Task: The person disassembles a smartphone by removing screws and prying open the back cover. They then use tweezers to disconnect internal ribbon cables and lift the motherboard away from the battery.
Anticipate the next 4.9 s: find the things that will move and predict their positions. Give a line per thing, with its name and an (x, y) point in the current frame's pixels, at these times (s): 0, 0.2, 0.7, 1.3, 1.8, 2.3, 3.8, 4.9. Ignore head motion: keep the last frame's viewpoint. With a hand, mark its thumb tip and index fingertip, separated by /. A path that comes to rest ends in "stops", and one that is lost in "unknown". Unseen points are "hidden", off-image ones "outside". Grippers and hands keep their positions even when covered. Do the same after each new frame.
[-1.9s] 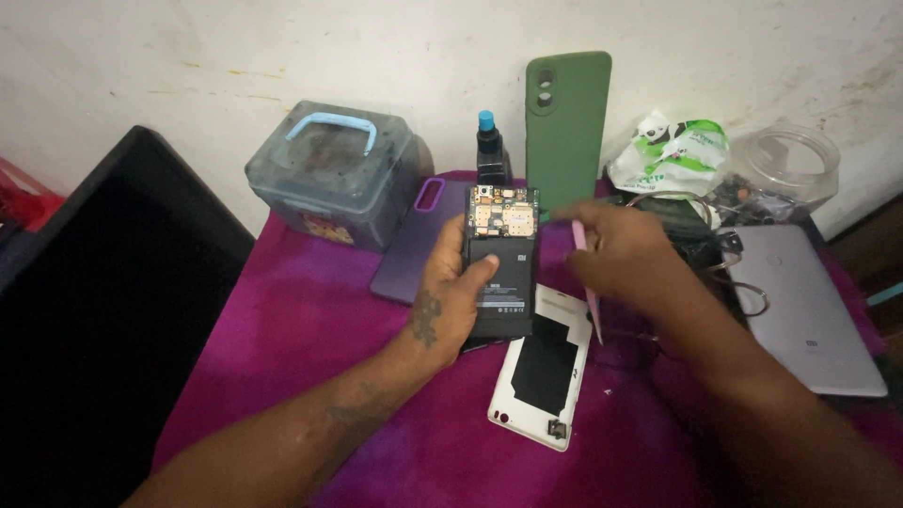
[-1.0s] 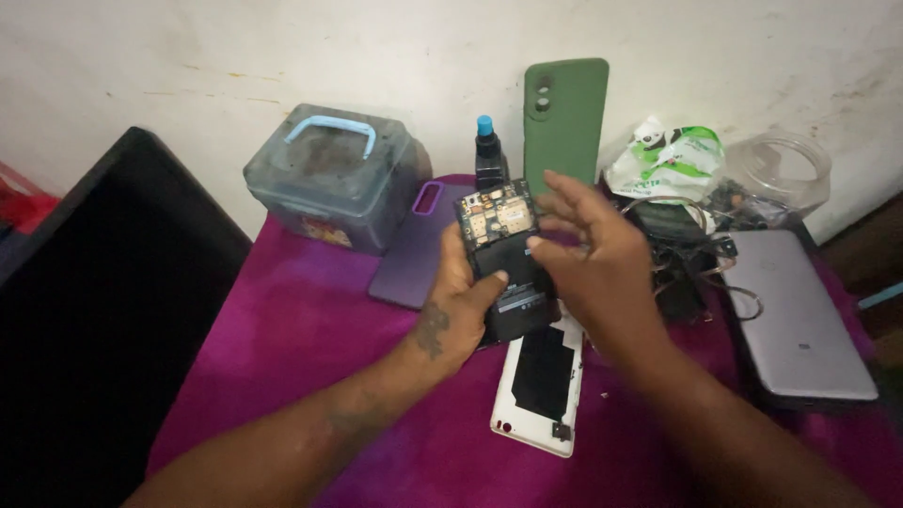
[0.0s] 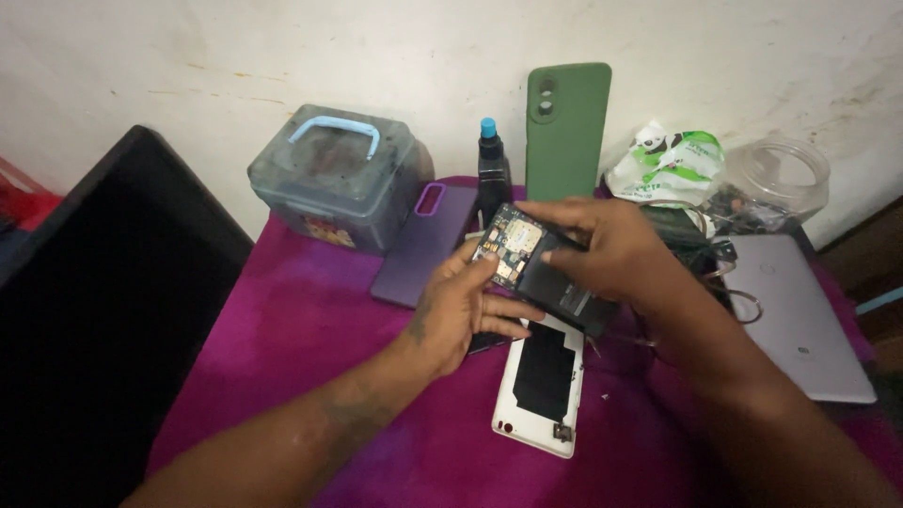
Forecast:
left hand: (496, 254)/(510, 238) (495, 256)/(505, 233) (502, 268)/(502, 229) (502, 270)/(506, 230) (502, 269)/(506, 230) (506, 273)/(509, 232) (501, 266)/(490, 226) (504, 275)/(502, 232)
right hand: (545, 261)/(522, 207) (544, 255)/(529, 201) (528, 265)/(519, 201) (532, 261)/(517, 200) (528, 262)/(518, 205) (525, 267)/(511, 211) (524, 276)/(530, 194) (516, 275)/(508, 199)

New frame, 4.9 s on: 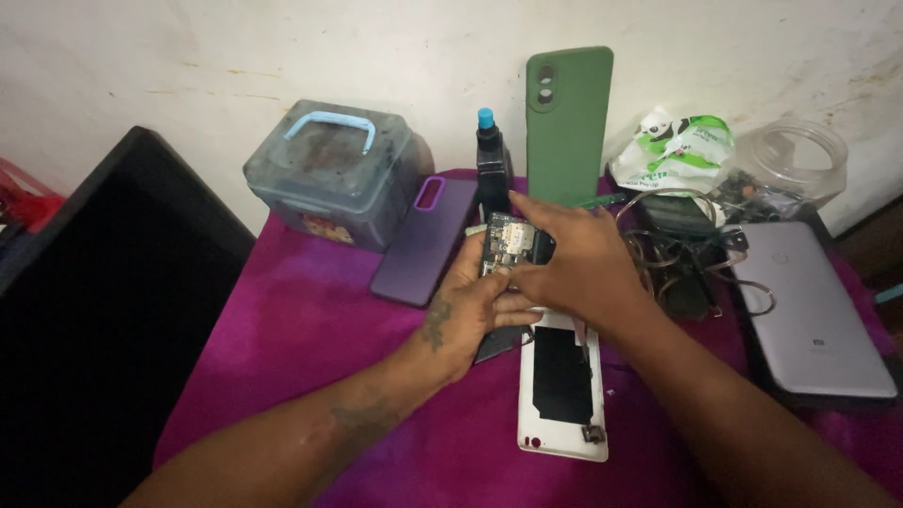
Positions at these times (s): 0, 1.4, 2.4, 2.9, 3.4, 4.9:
opened black smartphone with exposed motherboard and battery: (545, 260) (520, 248) (503, 279) (513, 294) (502, 286) (504, 292)
right hand: (519, 270)/(509, 192) (529, 248)/(534, 210) (534, 258)/(526, 229) (544, 242)/(552, 187) (551, 233)/(551, 187) (563, 262)/(568, 251)

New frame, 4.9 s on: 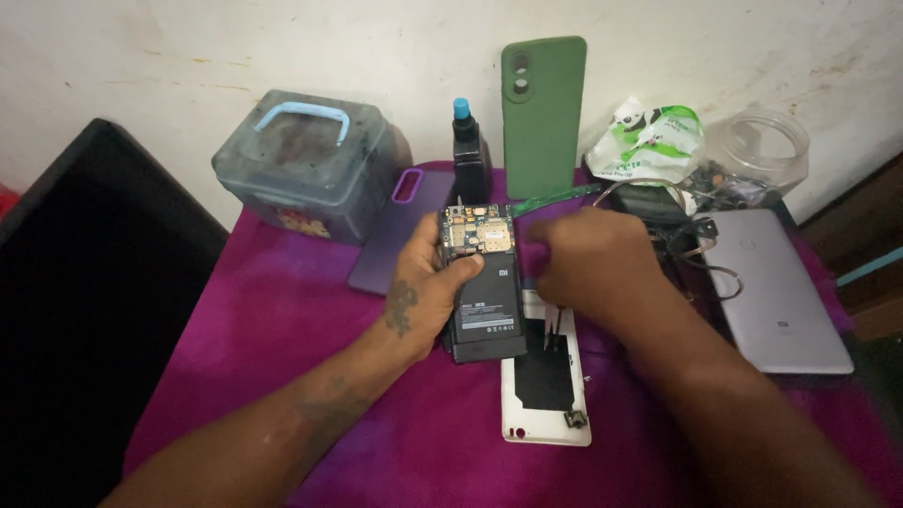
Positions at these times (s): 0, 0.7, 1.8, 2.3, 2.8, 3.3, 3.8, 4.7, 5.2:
pink tweezers: (550, 308) (559, 311) (595, 190) (532, 211) (541, 207) (556, 236) (530, 275) (510, 271) (503, 280)
left hand: (483, 262)/(476, 224) (485, 261)/(477, 219) (485, 266)/(479, 222) (486, 267)/(478, 222) (486, 262)/(478, 220) (484, 257)/(477, 218) (474, 252)/(467, 212) (469, 252)/(464, 212) (470, 252)/(450, 205)
right hand: (542, 251)/(546, 240) (543, 265)/(558, 260) (616, 151)/(652, 102) (538, 211)/(521, 187) (539, 219)/(531, 211) (541, 220)/(545, 224) (545, 257)/(520, 234) (519, 265)/(506, 260) (504, 273)/(488, 263)

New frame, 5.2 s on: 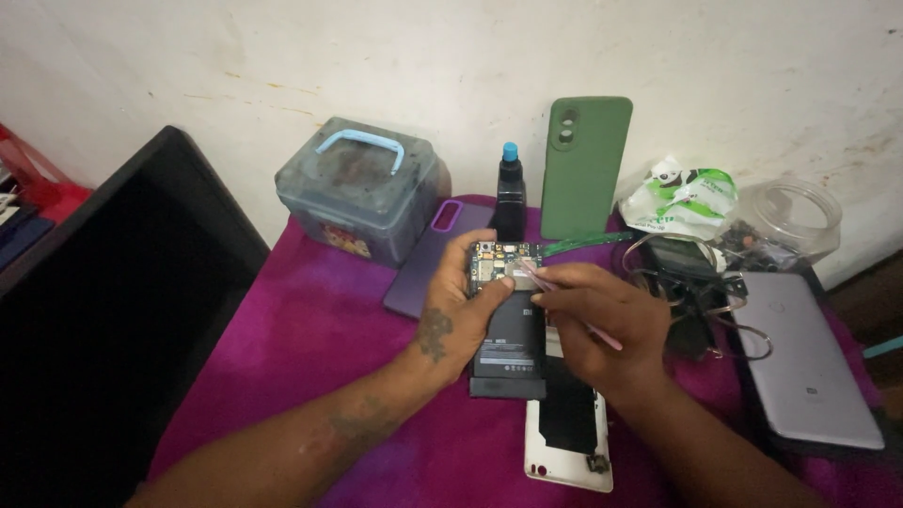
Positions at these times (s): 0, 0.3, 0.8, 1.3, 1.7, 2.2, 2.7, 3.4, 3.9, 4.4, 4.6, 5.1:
pink tweezers: (573, 306) (569, 316) (563, 325) (558, 332) (558, 333) (583, 311) (590, 313) (585, 315) (562, 333) (555, 338) (580, 321) (594, 305)
right hand: (543, 302)/(530, 291) (539, 311)/(523, 295) (534, 319)/(514, 301) (534, 320)/(509, 310) (534, 318)/(507, 308) (546, 298)/(534, 284) (564, 301)/(544, 283) (563, 300)/(536, 286) (546, 329)/(520, 309) (542, 324)/(512, 309) (545, 320)/(531, 296) (562, 296)/(558, 287)

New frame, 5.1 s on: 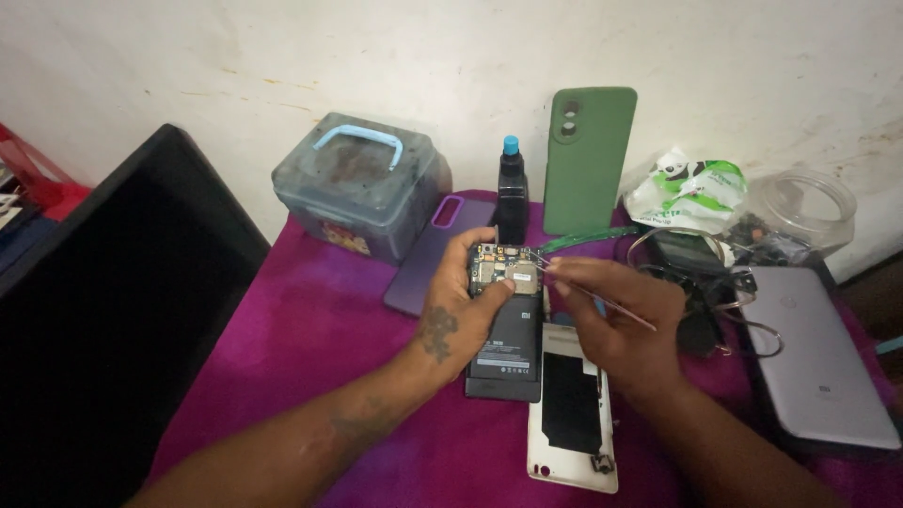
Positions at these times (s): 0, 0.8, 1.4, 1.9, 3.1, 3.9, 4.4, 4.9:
opened black smartphone with exposed motherboard and battery: (505, 320) (523, 324) (524, 324) (524, 325) (525, 328) (523, 327) (524, 332) (528, 339)
pink tweezers: (595, 295) (599, 265) (596, 265) (596, 268) (593, 267) (592, 262) stops
left hand: (508, 285)/(493, 234) (519, 293)/(493, 252) (517, 293)/(498, 251) (517, 294)/(498, 253) (519, 295)/(498, 254) (514, 291)/(502, 252) (517, 293)/(508, 254) (518, 297)/(510, 260)
right hand: (563, 287)/(559, 277) (565, 257)/(569, 253) (564, 261)/(570, 251) (561, 261)/(566, 256) (562, 260)/(562, 260) (564, 255)/(566, 247) stops

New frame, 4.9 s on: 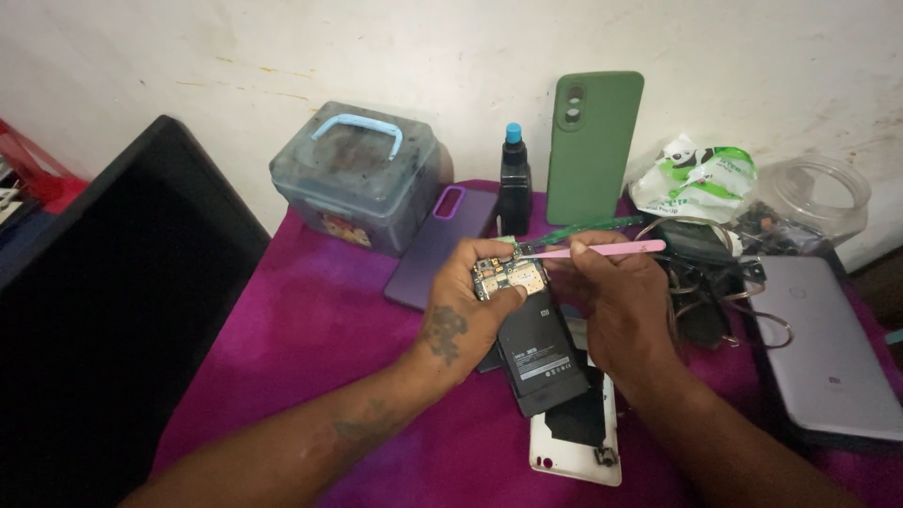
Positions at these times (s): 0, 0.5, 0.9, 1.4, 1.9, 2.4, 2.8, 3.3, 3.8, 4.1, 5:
opened black smartphone with exposed motherboard and battery: (531, 332) (531, 330) (534, 331) (534, 330) (533, 330) (533, 328) (534, 322) (513, 313) (518, 311) (517, 295) (551, 313)
pink tweezers: (593, 250) (594, 243) (597, 249) (594, 250) (592, 253) (591, 255) (614, 235) (576, 255) (555, 291) hidden hidden
left hand: (520, 289)/(511, 251) (520, 293)/(511, 258) (523, 295)/(512, 256) (522, 293)/(514, 254) (522, 292)/(513, 253) (524, 291)/(513, 253) (526, 290)/(507, 234) (507, 281)/(476, 220) (510, 279)/(492, 233) (503, 267)/(478, 221) (518, 278)/(512, 256)
right hand: (572, 249)/(572, 239) (578, 242)/(579, 235) (575, 244)/(573, 236) (570, 248)/(569, 240) (563, 246)/(564, 242) (561, 249)/(561, 244) (582, 242)/(605, 185) (580, 271)/(569, 217) (560, 279)/(571, 281) (533, 284)/(523, 250) (531, 274)/(540, 284)

